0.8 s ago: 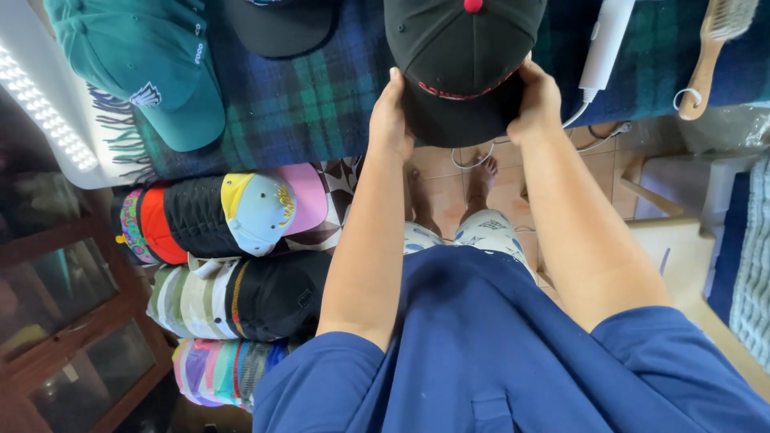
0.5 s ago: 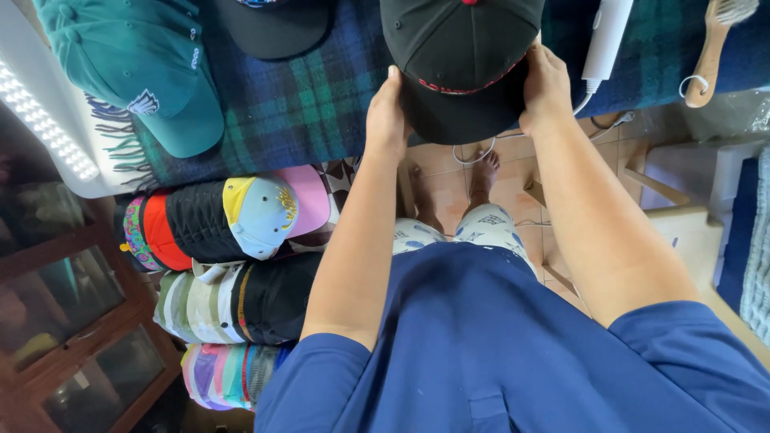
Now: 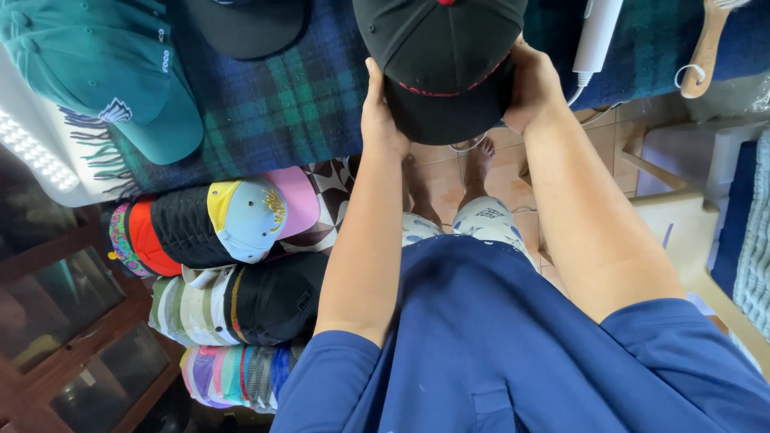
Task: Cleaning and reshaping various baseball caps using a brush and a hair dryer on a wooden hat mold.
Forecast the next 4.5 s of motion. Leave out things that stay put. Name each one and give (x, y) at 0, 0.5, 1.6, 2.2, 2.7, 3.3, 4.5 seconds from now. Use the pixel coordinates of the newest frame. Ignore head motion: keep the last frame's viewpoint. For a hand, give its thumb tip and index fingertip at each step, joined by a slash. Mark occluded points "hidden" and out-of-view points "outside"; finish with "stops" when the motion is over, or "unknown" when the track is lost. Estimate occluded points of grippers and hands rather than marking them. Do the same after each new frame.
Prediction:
black baseball cap with red button and lettering: (442, 55) (442, 50) (447, 46) (443, 41) (442, 38) (443, 47) (440, 23)
left hand: (367, 64)/(399, 58) (370, 71)/(402, 79) (386, 100)/(429, 94) (385, 100)/(427, 92) (382, 94)/(412, 102) (374, 70)/(405, 60) (327, 13)/outside
right hand: (520, 30)/(489, 42) (528, 31)/(481, 36) (518, 64)/(471, 69) (520, 59)/(466, 68) (519, 68)/(487, 80) (517, 33)/(487, 29) outside

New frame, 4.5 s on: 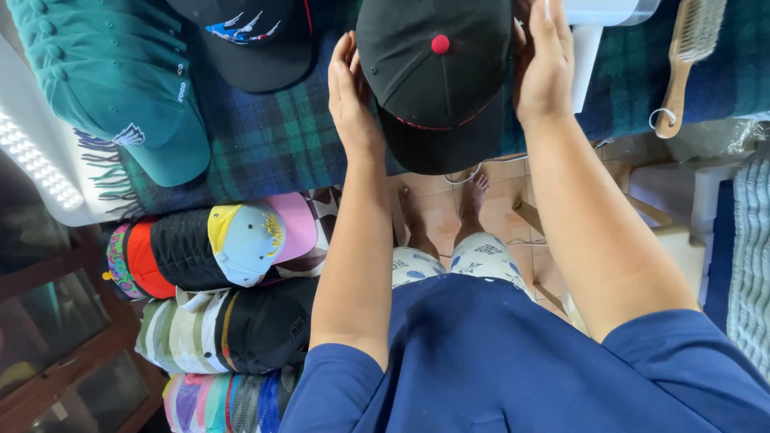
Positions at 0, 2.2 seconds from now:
left hand: (337, 70)/(352, 39) (333, 40)/(354, 6)

